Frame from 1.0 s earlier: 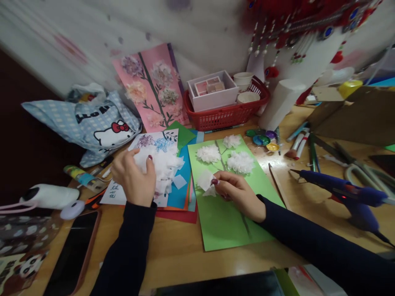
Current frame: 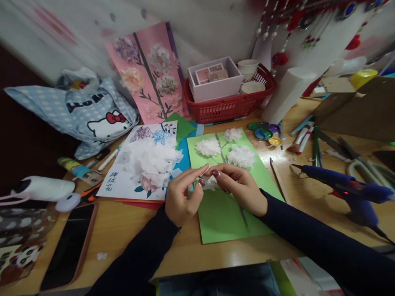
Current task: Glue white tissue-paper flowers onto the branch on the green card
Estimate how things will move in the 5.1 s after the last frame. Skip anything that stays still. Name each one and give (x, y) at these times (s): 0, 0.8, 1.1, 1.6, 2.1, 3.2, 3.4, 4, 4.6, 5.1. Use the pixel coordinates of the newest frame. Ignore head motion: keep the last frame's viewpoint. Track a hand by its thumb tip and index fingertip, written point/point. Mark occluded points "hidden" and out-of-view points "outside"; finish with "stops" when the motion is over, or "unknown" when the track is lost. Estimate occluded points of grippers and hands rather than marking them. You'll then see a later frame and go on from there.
small stack of white tissue-paper squares: (209, 176) (207, 177) (214, 178) (202, 174) (204, 181) (208, 188) (208, 185) (208, 175) (204, 175) (203, 173)
left hand: (200, 182)/(212, 168) (200, 174)/(193, 176) (202, 178)/(200, 169) (207, 178)/(195, 183) (215, 188)/(200, 184) (220, 202)/(200, 196) (211, 186)/(205, 185) (201, 179)/(207, 176) (192, 172)/(195, 172) (190, 168)/(190, 170)
right hand: (213, 172)/(205, 175) (216, 169)/(216, 182) (229, 156)/(229, 170) (216, 172)/(214, 178) (209, 180)/(211, 184) (209, 190)/(213, 199) (212, 185)/(214, 193) (212, 177)/(205, 183) (210, 177)/(203, 182) (211, 177)/(212, 185)

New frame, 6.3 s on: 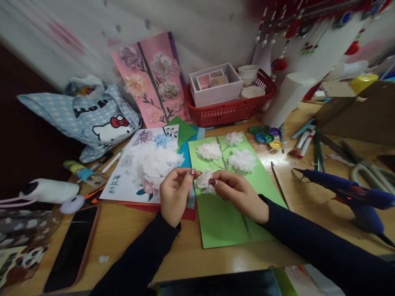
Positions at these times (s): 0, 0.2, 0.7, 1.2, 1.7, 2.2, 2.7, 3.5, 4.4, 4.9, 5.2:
small stack of white tissue-paper squares: (206, 178) (206, 178) (203, 178) (207, 179) (207, 179) (206, 181) (207, 179) (208, 180) (204, 183) (211, 186) (219, 186)
left hand: (192, 170)/(193, 173) (195, 171)/(192, 170) (182, 168)/(182, 167) (200, 177)/(206, 176) (201, 179)/(208, 178) (199, 181)/(210, 178) (203, 185)/(210, 179) (203, 186)/(213, 176) (199, 175)/(201, 177) (127, 152)/(117, 140) unknown
right hand: (210, 180)/(210, 189) (211, 180)/(209, 187) (209, 180)/(209, 188) (213, 183)/(201, 184) (213, 182)/(200, 185) (210, 184)/(201, 190) (211, 184)/(205, 193) (210, 185)/(204, 190) (210, 184)/(209, 191) (213, 174)/(208, 187) (217, 173)/(211, 183)

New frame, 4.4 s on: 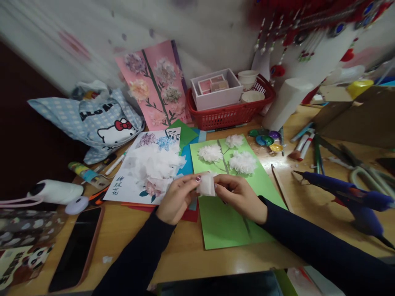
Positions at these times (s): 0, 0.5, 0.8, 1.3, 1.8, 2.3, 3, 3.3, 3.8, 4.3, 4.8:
small stack of white tissue-paper squares: (206, 184) (213, 188) (221, 187) (229, 185) (227, 187) (210, 184) (207, 194) (208, 193) (207, 186) stops
left hand: (201, 177)/(203, 178) (132, 154)/(123, 142) unknown
right hand: (212, 186)/(211, 192) (215, 176)/(210, 189) (219, 175)/(213, 185) (227, 159)/(215, 167) (229, 162)/(210, 170) (216, 180)/(218, 182) (209, 194)/(211, 197) (211, 192)/(213, 196) (215, 187)/(216, 191) stops

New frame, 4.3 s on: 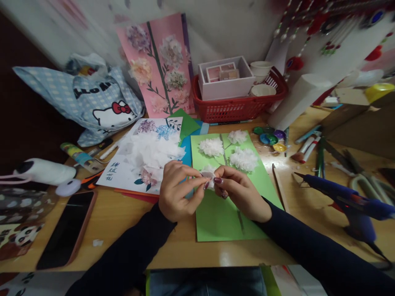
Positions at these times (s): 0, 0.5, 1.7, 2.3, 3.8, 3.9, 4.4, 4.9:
left hand: (201, 182)/(209, 182) (184, 169)/(190, 169) (203, 180)/(212, 177) (203, 188)/(217, 171) (200, 182)/(210, 180) (200, 184)/(209, 181) (198, 181)/(207, 181) (200, 183)/(210, 183)
right hand: (214, 180)/(215, 184) (214, 180)/(216, 184) (212, 179)/(210, 184) (212, 180)/(212, 183) (210, 185)/(208, 184) (211, 184)/(208, 183) (210, 185)/(206, 184) (210, 185)/(207, 186)

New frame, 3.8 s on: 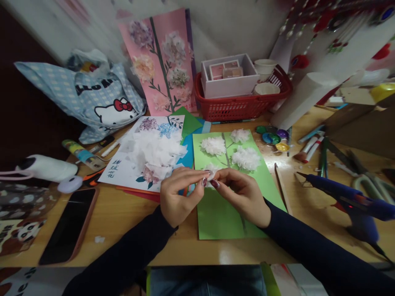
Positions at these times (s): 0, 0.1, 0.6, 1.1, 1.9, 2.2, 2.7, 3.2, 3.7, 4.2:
left hand: (203, 180)/(213, 178) (203, 182)/(213, 179) (201, 180)/(210, 179) (203, 181)/(214, 182) (183, 162)/(186, 169) (196, 168)/(197, 169) (181, 162)/(182, 153) (205, 178)/(210, 176) (166, 151)/(163, 140) (203, 177)/(214, 173)

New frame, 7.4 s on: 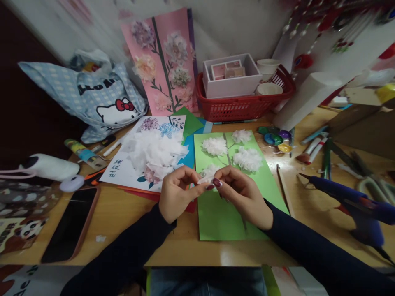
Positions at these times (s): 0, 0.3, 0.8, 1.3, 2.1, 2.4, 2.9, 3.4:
small stack of white tissue-paper squares: (208, 182) (212, 189) (211, 189) (211, 188) (210, 189) (207, 187) (206, 189) (207, 193)
left hand: (211, 182)/(196, 186) (212, 189)/(199, 192) (209, 187)/(200, 193) (211, 188)/(200, 193) (214, 193)/(201, 194) (208, 181)/(210, 186) (190, 165)/(191, 172) (206, 179)/(204, 194)
right hand: (216, 182)/(215, 183) (220, 189)/(224, 179) (216, 192)/(222, 185) (220, 187)/(221, 187) (220, 190)/(219, 195) (219, 190)/(221, 198) (217, 193)/(217, 201) (220, 185)/(220, 189)

